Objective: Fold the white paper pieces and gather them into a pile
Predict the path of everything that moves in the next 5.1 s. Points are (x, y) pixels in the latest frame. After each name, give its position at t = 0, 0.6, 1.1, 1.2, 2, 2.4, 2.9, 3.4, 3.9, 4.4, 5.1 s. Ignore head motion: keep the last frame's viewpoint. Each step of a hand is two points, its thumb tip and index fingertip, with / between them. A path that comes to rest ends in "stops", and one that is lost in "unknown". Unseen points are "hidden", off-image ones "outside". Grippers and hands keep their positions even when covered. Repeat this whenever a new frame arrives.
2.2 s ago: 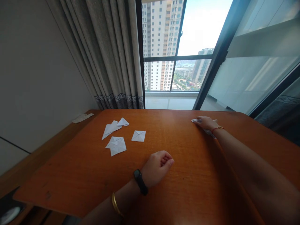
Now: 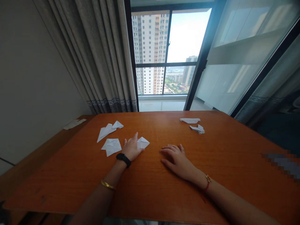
folded white paper square: (142, 143) (160, 160) (163, 159) (163, 157) (163, 144) (162, 146) (165, 144) (147, 145) stops
pair of folded white paper squares: (112, 147) (112, 147) (117, 147) (123, 149) (148, 143) (157, 151) (149, 143) (162, 148) (162, 148) (164, 150) (166, 153)
left hand: (144, 149)/(138, 133) (159, 161)/(160, 135) (120, 147)/(114, 141) (127, 148)/(122, 143) (147, 137)/(144, 137) (157, 146)/(153, 146) (147, 138)/(149, 138) (157, 145)/(158, 145) (158, 143)/(157, 144) (161, 151)/(162, 152) (158, 149)/(159, 151)
right hand: (163, 160)/(160, 153) (162, 156)/(162, 153) (165, 153)/(165, 151) (166, 153)/(166, 149) (172, 151)/(169, 151) (170, 152)/(169, 150) (173, 146)/(171, 147) (171, 152)/(167, 155) (169, 149)/(168, 144) (168, 150)/(170, 152) (168, 152)/(168, 153)

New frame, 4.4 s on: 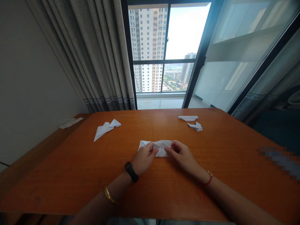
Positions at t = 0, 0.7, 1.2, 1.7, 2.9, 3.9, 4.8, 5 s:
folded white paper square: (144, 144) (144, 144) (148, 151) (147, 158) (154, 150) (157, 148) stops
pair of folded white paper squares: (162, 148) (164, 151) (167, 146) (167, 146) (158, 143) stops
left hand: (159, 149)/(160, 150) (156, 147)/(157, 149) (149, 152)/(145, 145) (148, 161)/(145, 150) (157, 153)/(149, 130) (155, 149)/(154, 149) (156, 150)/(155, 147) (155, 148)/(155, 149)
right hand: (166, 148)/(168, 150) (166, 150)/(166, 151) (168, 146)/(168, 146) (168, 145)/(168, 146) (162, 148)/(159, 149) stops

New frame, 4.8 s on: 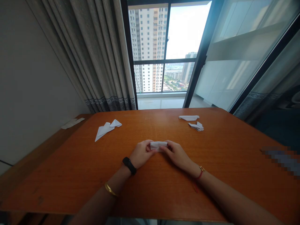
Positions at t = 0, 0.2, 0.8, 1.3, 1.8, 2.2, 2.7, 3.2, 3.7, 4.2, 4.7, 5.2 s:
folded white paper square: (158, 146) (158, 146) (159, 149) (158, 149) (159, 152) (159, 152) (158, 153) (158, 144) stops
pair of folded white paper squares: (158, 144) (158, 144) (159, 149) (158, 148) (159, 151) (159, 152) (158, 153) (158, 144) stops
left hand: (157, 150)/(156, 147) (155, 148)/(155, 149) (158, 147)/(156, 148) (158, 148)/(158, 147) (161, 152)/(160, 148) (160, 149)/(159, 147) (158, 150)/(160, 150) (158, 147)/(156, 148) (155, 143)/(155, 138) (159, 150)/(156, 138) (158, 150)/(156, 140) (159, 150)/(156, 141)
right hand: (161, 146)/(163, 150) (161, 147)/(162, 148) (160, 149)/(161, 150) (159, 148)/(160, 149) (159, 148)/(162, 152) (160, 148)/(161, 152) (161, 150)/(160, 153) (163, 144)/(163, 146) (163, 146)/(164, 141) (162, 147)/(162, 142) stops

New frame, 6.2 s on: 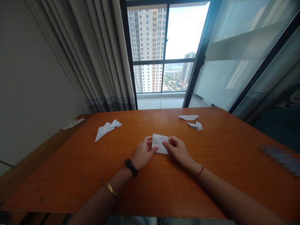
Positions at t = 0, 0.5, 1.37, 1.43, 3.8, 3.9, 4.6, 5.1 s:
folded white paper square: (160, 144) (157, 146) (205, 137) (205, 137) (208, 138) stops
pair of folded white paper squares: (160, 144) (157, 144) (205, 137) (205, 137) (208, 140) stops
bunch of folded white paper triangles: (107, 129) (107, 129) (107, 129) (107, 129) (127, 128) (145, 139) (153, 147) (160, 140)
left hand: (157, 146)/(154, 140) (154, 149)/(153, 150) (155, 149)/(153, 146) (155, 150)/(154, 147) (140, 137)/(139, 136) (147, 145)/(148, 144) (145, 149)/(143, 145) (158, 141)/(156, 137)
right hand: (163, 142)/(166, 144) (162, 147)/(163, 148) (205, 135)/(210, 137) (207, 137)/(211, 138) (167, 147)/(165, 148) (167, 147)/(164, 146) (172, 147)/(172, 146) (164, 140)/(165, 142)

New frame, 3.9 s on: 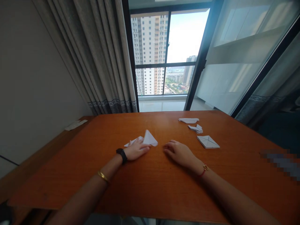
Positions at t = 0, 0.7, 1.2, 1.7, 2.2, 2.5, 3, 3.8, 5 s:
bunch of folded white paper triangles: (144, 141) (152, 149) (158, 142) (160, 142) (159, 144) (159, 144) (160, 144) (161, 144) (162, 144)
left hand: (147, 147)/(148, 146) (145, 151)/(143, 147) (157, 143)/(155, 139) (158, 144)/(155, 144) (156, 141)/(155, 142) (159, 145)/(156, 142) (163, 148)/(160, 142) (160, 151)/(161, 148) (159, 152)/(159, 140)
right hand: (166, 149)/(164, 149) (171, 150)/(171, 148) (163, 142)/(164, 144) (167, 140)/(168, 141) (164, 143)/(165, 143) (164, 143)/(165, 144) (164, 143)/(169, 136) (158, 149)/(159, 152) (164, 144)/(165, 148)

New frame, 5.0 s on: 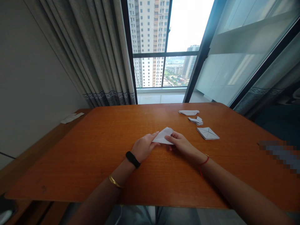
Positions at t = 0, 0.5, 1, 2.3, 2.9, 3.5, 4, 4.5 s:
bunch of folded white paper triangles: (164, 136) (165, 138) (166, 135) (165, 142) (168, 139) (166, 136) (167, 137) (221, 152)
left hand: (159, 144)/(160, 132) (159, 144)/(160, 131) (156, 136)/(155, 136) (159, 140)/(156, 142) (158, 138)/(155, 139) (158, 138)/(155, 141) (160, 141)/(157, 144) (132, 170)/(133, 165)
right hand: (165, 136)/(166, 140) (165, 136)/(166, 139) (167, 134)/(166, 136) (162, 148)/(161, 136) (168, 136)/(168, 131) (169, 134)/(172, 139) (170, 134)/(171, 136) (230, 151)/(233, 154)

